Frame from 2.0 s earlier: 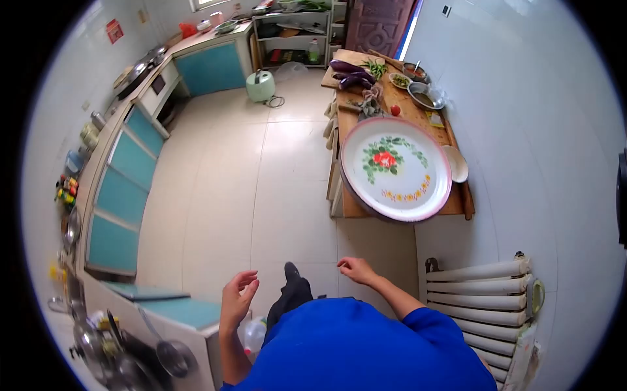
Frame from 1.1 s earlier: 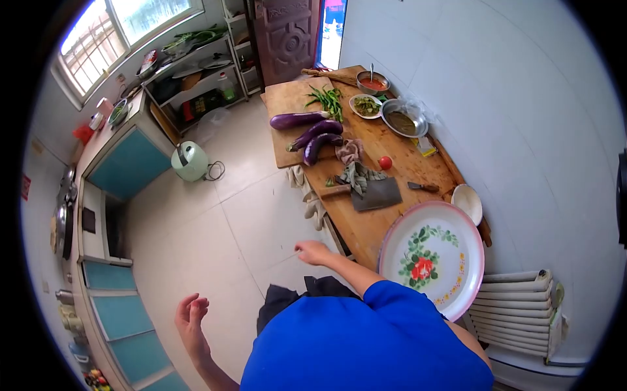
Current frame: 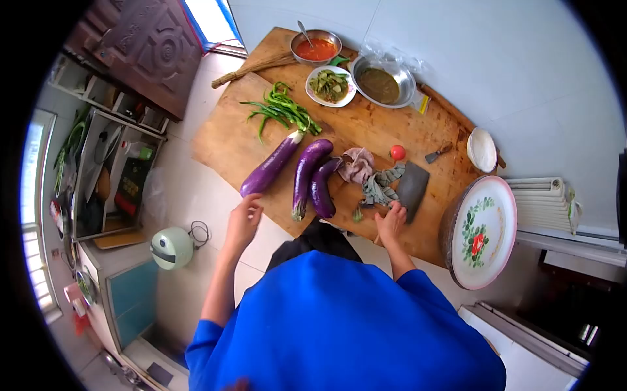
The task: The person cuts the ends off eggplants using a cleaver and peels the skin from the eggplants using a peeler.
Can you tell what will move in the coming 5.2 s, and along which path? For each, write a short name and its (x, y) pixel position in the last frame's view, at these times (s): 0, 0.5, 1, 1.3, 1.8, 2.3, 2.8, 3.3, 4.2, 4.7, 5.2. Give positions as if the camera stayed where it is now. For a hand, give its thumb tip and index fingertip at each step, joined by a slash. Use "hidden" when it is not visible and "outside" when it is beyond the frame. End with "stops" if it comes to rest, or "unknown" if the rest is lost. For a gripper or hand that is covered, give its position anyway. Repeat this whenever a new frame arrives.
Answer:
straight purple eggplant: (271, 166) (283, 155) (265, 169) (248, 179) (241, 183) (240, 181) (239, 182) (234, 151) (232, 157) stops
cleaver with wooden handle: (410, 191) (411, 189) (412, 194) (381, 194) (268, 169) (265, 170) (270, 170) (308, 160) (316, 170) (311, 166) (310, 163)
large yellow ginger piece: hidden hidden hidden (374, 174) hidden hidden hidden (302, 133) (311, 146) (282, 138) (280, 177)
small yellow ginger piece: hidden hidden hidden hidden hidden hidden hidden (285, 174) (292, 188) stops
left hand: (261, 209)/(260, 197) (278, 177)/(272, 147) (256, 186)/(257, 159) (236, 196)/(239, 169) (232, 202)/(235, 173) (230, 199)/(235, 172) (229, 198)/(235, 173) (240, 165)/(231, 142) (317, 148)/(302, 125) (290, 145)/(291, 127) (290, 181)/(292, 178)
right hand: (377, 215)/(391, 203) (387, 217)/(406, 210) (392, 219)/(412, 214) (358, 236)/(373, 229) (279, 208)/(288, 202) (277, 209)/(286, 204) (276, 203)/(285, 200) (302, 199)/(306, 204) (307, 215)/(312, 218) (306, 214)/(312, 215) (305, 208)/(310, 212)

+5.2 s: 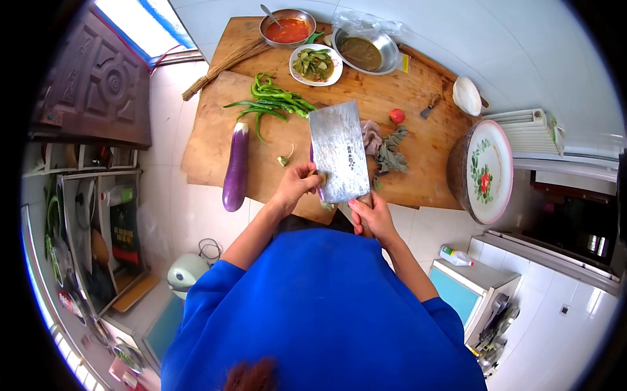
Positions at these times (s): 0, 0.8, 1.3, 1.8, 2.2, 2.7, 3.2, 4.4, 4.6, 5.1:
cleaver with wooden handle: (339, 153) (381, 145) (429, 181) (433, 173) (450, 156) (444, 145) (447, 122) (380, 117) (401, 104) (451, 129)
gray-green cloth: (391, 152) (391, 152) (391, 152) (395, 152) (401, 141) (434, 152) (403, 103) (350, 52) (359, 93) (373, 145)
large yellow ginger piece: (320, 178) hidden hidden hidden (364, 163) stops
eggplant stem end with thin stalk: (284, 159) (286, 158) (357, 166) (371, 167) (380, 168) stops
left hand: (321, 176)/(320, 173) (281, 157)/(275, 156) (350, 170)/(350, 154) (386, 156)/(396, 148) (419, 135)/(417, 129) (449, 162)/(452, 151) (450, 162)/(458, 153) (316, 31)/(370, 28) (377, 41)/(427, 54) (437, 106)/(457, 117)
right hand: (351, 200)/(354, 201) (384, 190)/(387, 192) (421, 212)/(421, 217) (426, 204)/(426, 209) (443, 189)/(441, 194) (437, 201)/(439, 189) (441, 183)/(438, 172) (403, 181)/(384, 197) (420, 159)/(407, 183) (450, 173)/(437, 182)

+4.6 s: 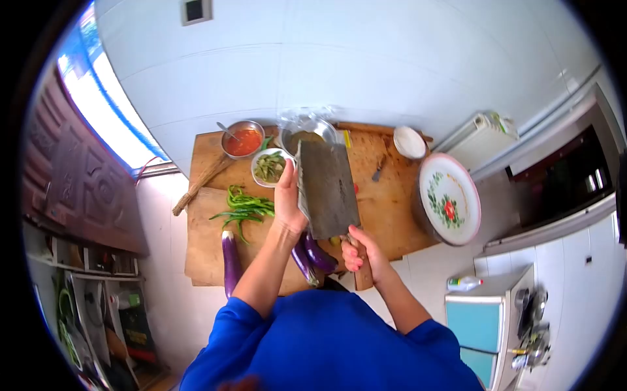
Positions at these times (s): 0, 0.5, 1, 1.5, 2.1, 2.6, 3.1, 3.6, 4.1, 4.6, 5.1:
long curved purple eggplant: (301, 260) (301, 260) (301, 260) (301, 260) (296, 239) (264, 254) (213, 280) (234, 285) (220, 306) (239, 270) (245, 268)
cleaver with wooden handle: (327, 191) (379, 189) (421, 209) (377, 220) (382, 229) (308, 253) (298, 264) (277, 246) (299, 262) (308, 257) (302, 258)
gray-green cloth: (301, 191) (335, 222) (369, 213) stops
left hand: (291, 158)/(324, 154) (361, 176)/(379, 178) (366, 170)/(359, 164) (245, 269)/(242, 266) (302, 249)/(288, 246) (264, 263)/(246, 263) (263, 262)/(243, 271) (273, 255)/(261, 263) (267, 270)/(257, 279) stops
right hand: (355, 224)/(351, 245) (391, 223)/(383, 234) (418, 241)/(421, 240) (385, 250)/(388, 237) (385, 254)/(388, 245) (335, 282)/(333, 268) (315, 279)/(308, 266) (276, 265)/(272, 253) (304, 274)/(302, 265) (329, 287)/(331, 275) (325, 281)/(331, 276)

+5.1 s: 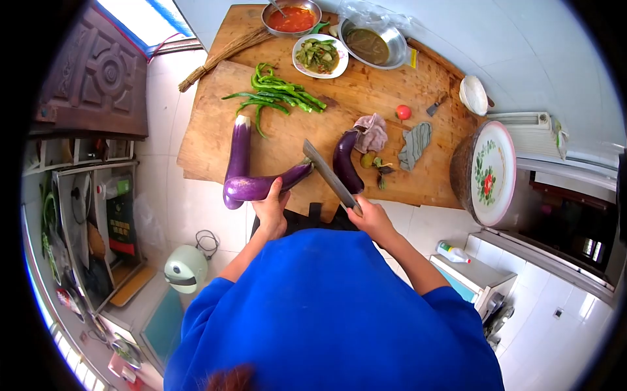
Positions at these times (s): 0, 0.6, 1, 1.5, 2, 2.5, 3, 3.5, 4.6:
long curved purple eggplant: (265, 187) (266, 178) (297, 161) (393, 133) (397, 156) (404, 176) (426, 154) (435, 166) (306, 154)
cleaver with wooden handle: (328, 173) (366, 147) (429, 146) (430, 147) (436, 151) stops
left hand: (280, 178)/(267, 179) (240, 179)/(255, 168) (266, 173)/(273, 150) (342, 165)/(321, 117) (374, 179)/(365, 136) (379, 188)/(381, 149) (375, 169)/(361, 126) (370, 182)/(364, 144) (292, 153)/(303, 167)
right hand: (348, 210)/(356, 206) (373, 195)/(375, 185) (417, 176)/(429, 167) (418, 169)/(432, 161) (406, 136)/(391, 142) (412, 140)/(395, 140) (411, 144)/(404, 145) (400, 188)/(389, 180) (341, 187)/(356, 167)

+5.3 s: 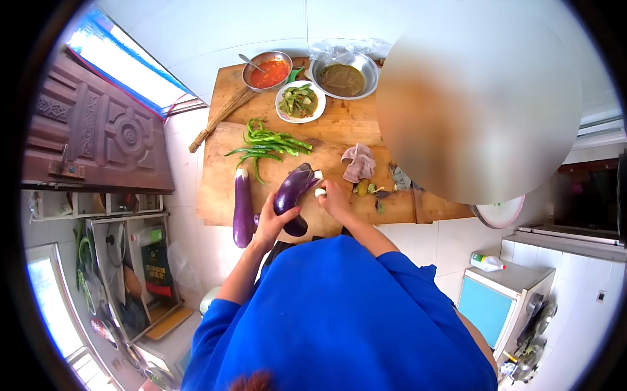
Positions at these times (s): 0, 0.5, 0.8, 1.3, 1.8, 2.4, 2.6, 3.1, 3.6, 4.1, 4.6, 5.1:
short curved dark eggplant: (292, 190) (313, 201) (313, 211) (312, 211) (320, 223) (318, 227) (313, 226) (310, 194) (318, 198) stops
stubby eggplant stem end: (320, 193) hidden hidden hidden hidden hidden hidden hidden hidden hidden (356, 203) (356, 203)
left hand: (299, 208)/(289, 192) (310, 220)/(300, 191) (308, 227)/(302, 199) (302, 227)/(300, 197) (304, 239)/(305, 207) (299, 245)/(307, 210) (297, 240)/(300, 205) (310, 219)/(299, 193) (321, 221)/(317, 196) (327, 213)/(326, 198) (329, 201)/(328, 199) (325, 201)/(323, 203)
right hand: (319, 197)/(324, 182) (331, 193)/(330, 179) (339, 194)/(342, 192) (332, 212)/(333, 195) (345, 198)/(353, 212) (341, 211)/(342, 216) (338, 201)/(339, 208) (338, 191)/(332, 174) (343, 196)/(342, 178) (354, 201)/(351, 184) (377, 172)/(373, 160) (368, 157)/(374, 143)

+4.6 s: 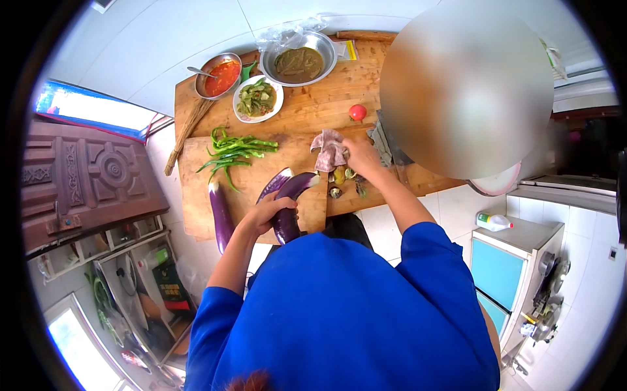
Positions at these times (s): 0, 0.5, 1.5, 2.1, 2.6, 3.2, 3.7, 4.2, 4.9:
short curved dark eggplant: (287, 198) (288, 199) (305, 192) (303, 201) (299, 199) (226, 232) (219, 237) (233, 237) (236, 245)
cleaver with wooden handle: (396, 152) (396, 152) (340, 153) (317, 161) (361, 139) (393, 144) (395, 138) hidden hidden
pink cloth: (329, 150) (326, 139) (327, 117) stops
green peeler: (248, 70) (248, 70) (248, 70) (248, 70) (248, 70) (248, 70) (248, 70) (244, 72) (248, 55)
left hand: (296, 203)/(297, 199) (295, 202)/(295, 203) (307, 176)/(311, 184) (300, 181)/(302, 184) (298, 180)/(304, 173) (207, 227)/(219, 218) (212, 241)/(218, 224) (227, 242)/(229, 228) (230, 249)/(230, 240)
right hand: (350, 157)/(343, 144) (338, 141)/(343, 125) (356, 198)/(360, 192) (334, 196)/(338, 193) (366, 178)/(370, 174) (397, 172)/(409, 160) (390, 158)/(398, 145) (250, 62)/(248, 63) (250, 37)/(253, 39)

